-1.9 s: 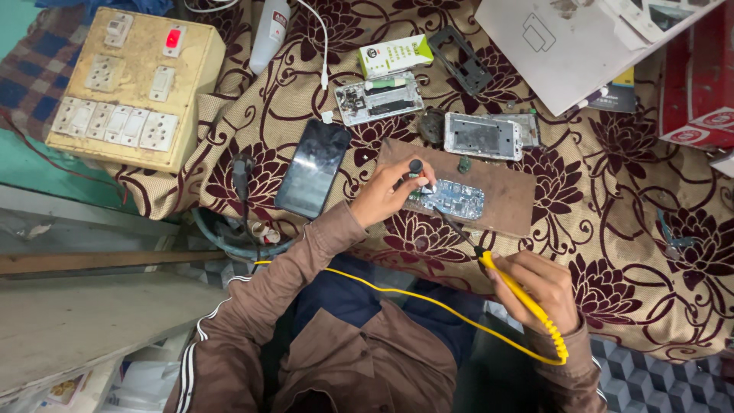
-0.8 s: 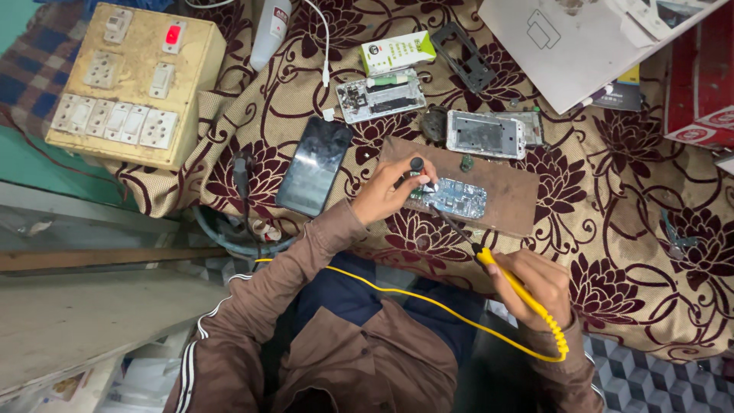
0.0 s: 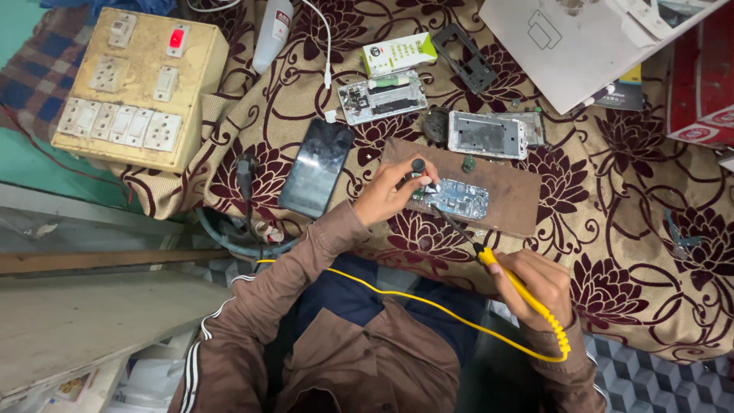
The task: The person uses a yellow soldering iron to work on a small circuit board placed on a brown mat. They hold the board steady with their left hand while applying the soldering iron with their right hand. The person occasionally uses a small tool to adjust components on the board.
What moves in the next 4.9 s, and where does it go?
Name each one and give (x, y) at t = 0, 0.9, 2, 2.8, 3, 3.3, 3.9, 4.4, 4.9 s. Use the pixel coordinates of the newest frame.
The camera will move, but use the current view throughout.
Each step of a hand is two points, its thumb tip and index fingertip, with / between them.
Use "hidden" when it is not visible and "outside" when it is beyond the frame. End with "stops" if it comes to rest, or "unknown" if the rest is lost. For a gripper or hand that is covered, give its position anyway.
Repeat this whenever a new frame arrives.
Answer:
yellow soldering iron: (497, 268) (497, 268) (519, 267) (532, 268) (528, 263) (525, 235) (517, 241) (503, 270) (515, 266)
small screwdriver: (409, 174) (409, 174) (408, 173) (407, 173) (409, 170) (420, 167) (427, 168) (423, 178) (424, 179)
left hand: (428, 180)/(432, 177) (428, 179)/(432, 177) (427, 179)/(430, 178) (426, 178)/(429, 178) (427, 176)/(430, 176) (436, 174)/(439, 170) (442, 172)/(445, 167) (439, 181)/(439, 176) (440, 182)/(441, 176)
right hand: (495, 265)/(497, 258) (496, 265)/(497, 260) (516, 262)/(518, 258) (531, 266)/(531, 262) (525, 262)/(524, 257) (520, 232)/(522, 233) (512, 244)/(510, 234) (508, 256)/(503, 270) (519, 255)/(520, 271)

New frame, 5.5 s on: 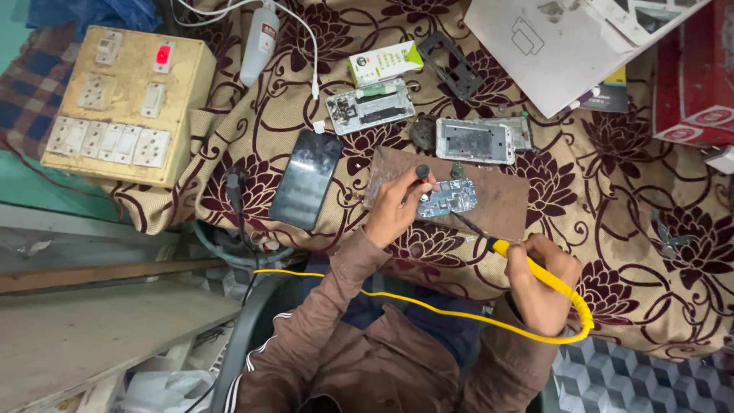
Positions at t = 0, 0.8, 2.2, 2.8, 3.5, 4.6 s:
yellow soldering iron: (514, 255) (507, 258) (506, 258) (507, 238) (523, 237) (525, 269)
small screwdriver: (414, 182) (400, 193) hidden (378, 176) stops
left hand: (429, 185)/(431, 179) (417, 191)/(418, 169) (443, 197)/(438, 166) (426, 220)/(442, 182) (435, 222)/(449, 187) (436, 228)/(447, 192)
right hand: (519, 247)/(514, 258) (511, 249)/(513, 260) (510, 248)/(511, 261) (503, 229)/(510, 241) (508, 230)/(513, 231) (511, 259)/(516, 268)

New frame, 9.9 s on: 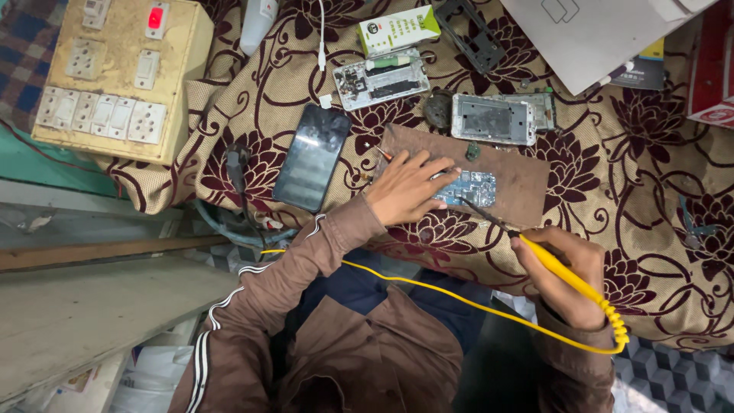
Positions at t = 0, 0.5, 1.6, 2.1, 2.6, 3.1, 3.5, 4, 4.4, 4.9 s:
right hand: (518, 246)/(520, 242) (526, 235)/(525, 247) (530, 246)/(535, 238) (522, 242)/(525, 240) (528, 237)/(526, 249) (513, 250)/(515, 246) (522, 236)/(521, 249) (508, 244)/(513, 241) (507, 240)/(510, 242) (511, 240)/(513, 236)

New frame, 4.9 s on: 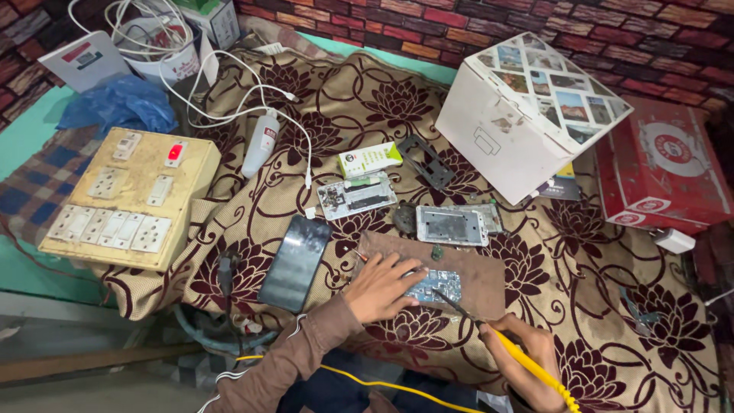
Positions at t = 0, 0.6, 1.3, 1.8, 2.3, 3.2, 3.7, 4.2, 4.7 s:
right hand: (487, 336)/(489, 332) (497, 328)/(501, 346) (497, 330)/(500, 345) (485, 338)/(489, 337) (489, 338)/(491, 344) (497, 329)/(498, 331) (495, 331)/(497, 331) (499, 342)/(500, 328) (495, 321)/(491, 336)

